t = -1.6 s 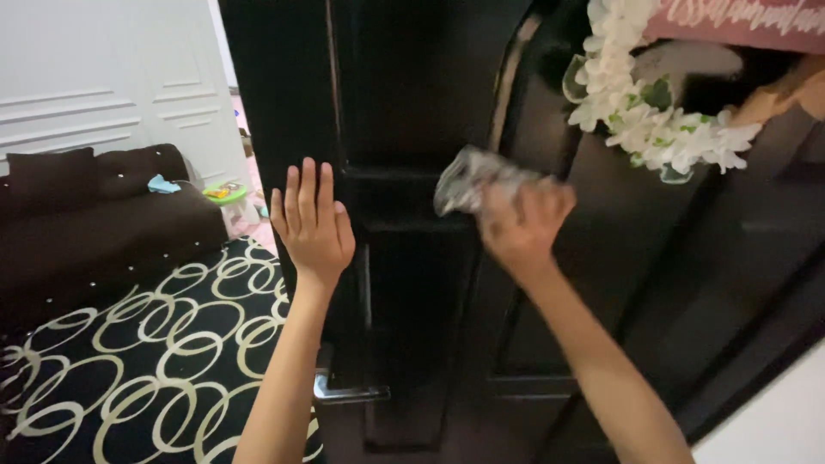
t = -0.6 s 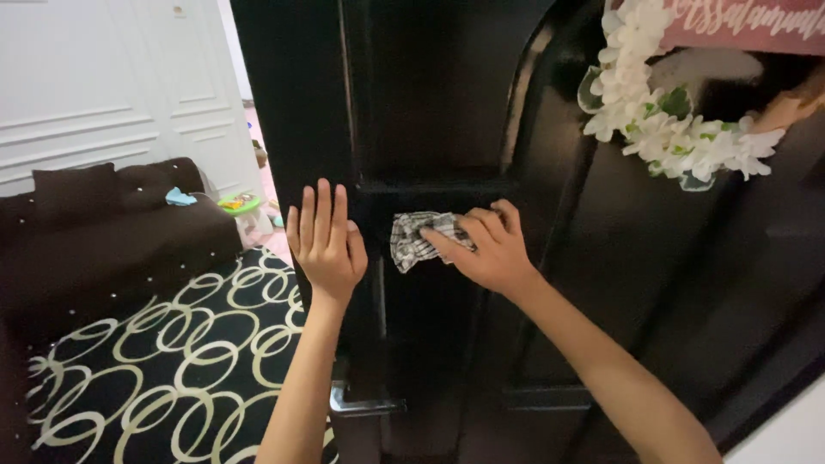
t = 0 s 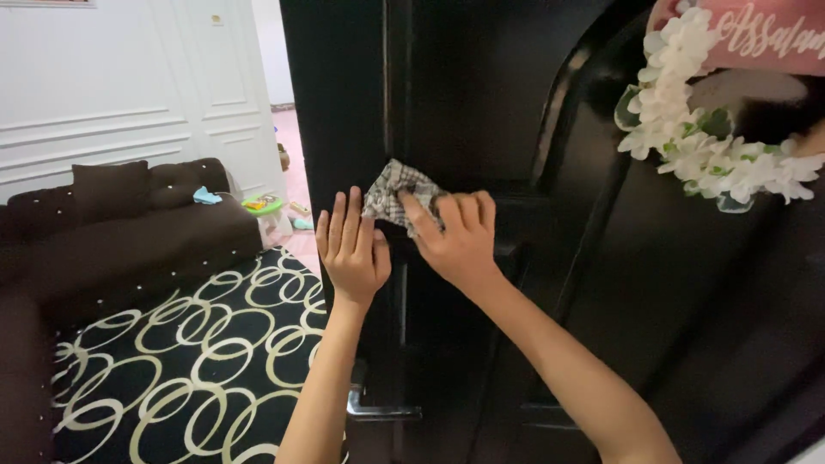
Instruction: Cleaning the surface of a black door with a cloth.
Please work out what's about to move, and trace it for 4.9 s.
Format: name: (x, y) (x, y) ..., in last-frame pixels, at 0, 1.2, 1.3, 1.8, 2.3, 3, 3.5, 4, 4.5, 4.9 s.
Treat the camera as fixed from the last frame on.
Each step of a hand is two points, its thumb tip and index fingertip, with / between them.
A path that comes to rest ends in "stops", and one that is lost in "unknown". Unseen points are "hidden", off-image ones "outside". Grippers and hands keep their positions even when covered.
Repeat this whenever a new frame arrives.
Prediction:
checkered cleaning cloth: (404, 197) (524, 365) (526, 360) (524, 221) (411, 338) (406, 235) (428, 238) (545, 208) (413, 210) (439, 220)
left hand: (372, 230)/(368, 202) (383, 230)/(372, 194) (382, 228)/(370, 192) (370, 231)/(359, 196) (365, 235)/(359, 200) (369, 238)/(354, 199) (357, 233)/(351, 200) (362, 230)/(351, 199) (354, 229)/(348, 205) (377, 242)/(353, 206)
right hand: (418, 215)/(403, 195) (530, 370)/(517, 364) (535, 360)/(518, 357) (521, 242)/(535, 230) (421, 345)/(408, 331) (387, 255)/(378, 229) (413, 246)/(406, 226) (546, 215)/(538, 187) (376, 216)/(373, 177) (456, 241)/(427, 224)

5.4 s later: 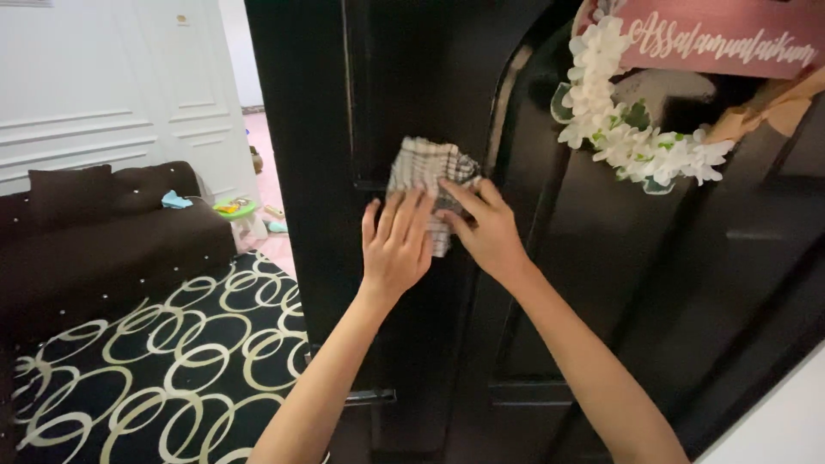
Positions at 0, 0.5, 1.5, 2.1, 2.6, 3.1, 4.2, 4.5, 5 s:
checkered cleaning cloth: (429, 188) (413, 177) (294, 122) (289, 26) (348, 233) (396, 148) (405, 203) (431, 207) (446, 150)
left hand: (425, 227)/(423, 195) (444, 203)/(441, 162) (363, 151)/(320, 107) (360, 66)/(324, 6) (389, 252)/(376, 224) (437, 181)/(428, 137) (440, 225)/(428, 210) (465, 223)/(458, 210) (480, 165)/(475, 140)
right hand: (441, 214)/(445, 180) (488, 191)/(491, 163) (485, 199)/(482, 179) (486, 202)/(482, 183) (480, 205)/(489, 180) (488, 204)/(490, 180) (485, 207)/(489, 184) (492, 206)/(490, 184) (494, 208)/(487, 188)

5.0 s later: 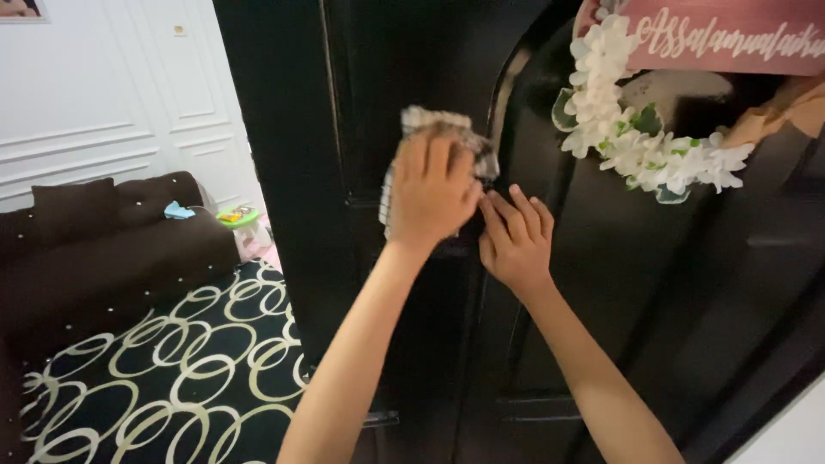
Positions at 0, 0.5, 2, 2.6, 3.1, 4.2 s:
checkered cleaning cloth: (438, 161) (379, 113) (446, 198) (387, 209) (453, 207) (380, 206)
left hand: (474, 176)/(467, 151) (418, 130)/(411, 85) (477, 230)/(480, 200) (432, 232)/(421, 205) (480, 234)/(483, 205) (410, 215)/(408, 190)
right hand: (491, 219)/(483, 199) (495, 220)/(481, 198) (512, 223)/(506, 201) (527, 218)/(504, 198) (526, 217)/(514, 194) (534, 217)/(516, 193)

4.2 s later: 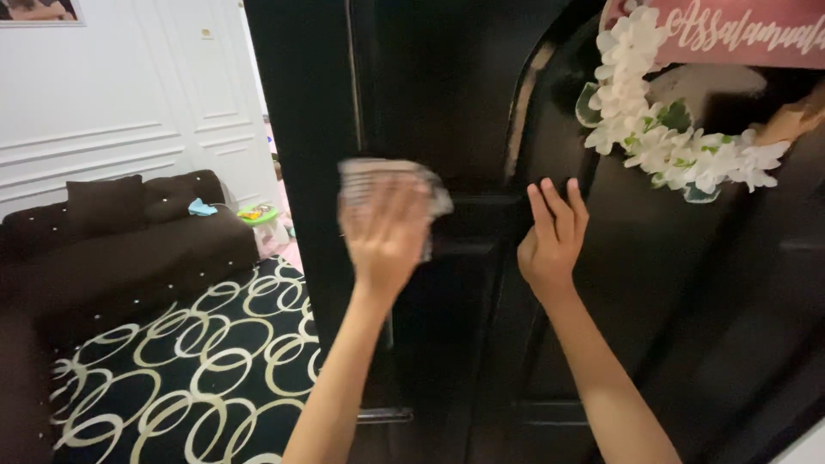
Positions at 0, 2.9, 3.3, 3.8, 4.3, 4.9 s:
checkered cleaning cloth: (393, 200) (390, 198) (445, 209) (336, 237) (362, 329) (434, 350)
left hand: (423, 209)/(422, 183) (433, 214)/(429, 179) (470, 227)/(472, 195) (373, 237)/(346, 212) (390, 328)/(364, 308) (422, 363)/(417, 333)

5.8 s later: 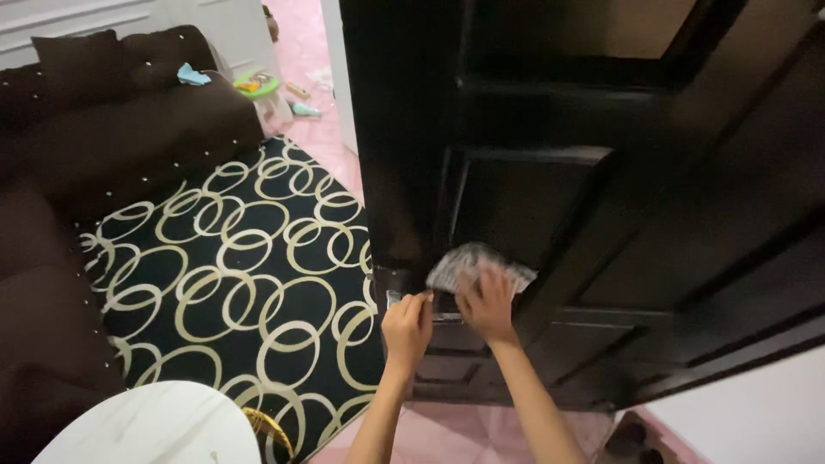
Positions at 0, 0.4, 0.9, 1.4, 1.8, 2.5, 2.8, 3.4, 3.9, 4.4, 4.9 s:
checkered cleaning cloth: (478, 273) (509, 307) (511, 310) (542, 268) (500, 297) (514, 247) (477, 319) (597, 229) (597, 278) (578, 166) (667, 69)
left hand: (428, 298)/(427, 297) (433, 303)/(426, 305) (432, 304)/(420, 322) (447, 320)/(433, 332) (451, 317)/(446, 311) (445, 316)/(444, 304) (448, 316)/(445, 305) (448, 312)/(443, 302) (477, 290)/(472, 280) (590, 115)/(606, 80) (556, 65)/outside
right hand: (463, 287)/(461, 270) (501, 323)/(494, 307) (505, 323)/(502, 306) (534, 287)/(529, 272) (488, 316)/(486, 298) (497, 275)/(507, 250) (476, 337)/(471, 322) (564, 259)/(577, 235) (579, 286)/(613, 268) (566, 207)/(573, 175) (646, 119)/(645, 79)

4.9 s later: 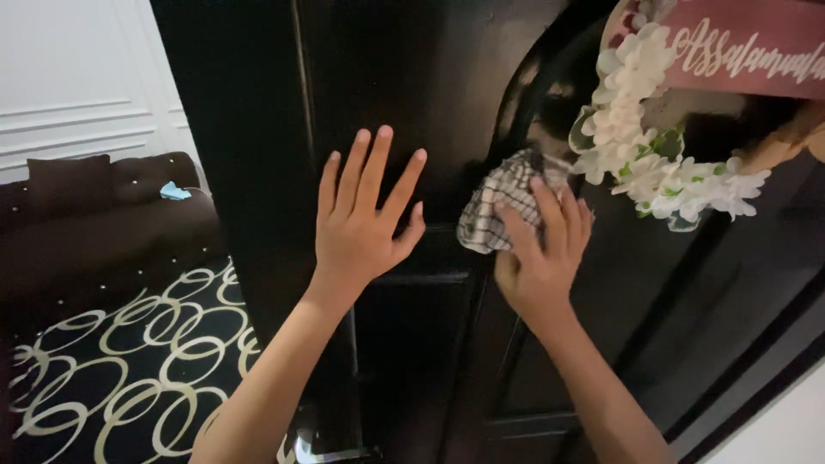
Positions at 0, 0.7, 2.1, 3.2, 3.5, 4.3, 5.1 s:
checkered cleaning cloth: (513, 202) (503, 182) (493, 280) (501, 201) (473, 148) (474, 232) (507, 206)
left hand: (414, 201)/(421, 153) (409, 195)/(415, 146) (419, 206)/(415, 152) (399, 203)/(408, 153) (387, 206)/(386, 147) (383, 203)/(374, 141) (375, 204)/(369, 142)
right hand: (510, 239)/(494, 210) (485, 219)/(473, 189) (484, 301)/(455, 296) (470, 232)/(454, 205) (445, 172)/(431, 134) (453, 247)/(439, 227) (485, 246)/(460, 226)

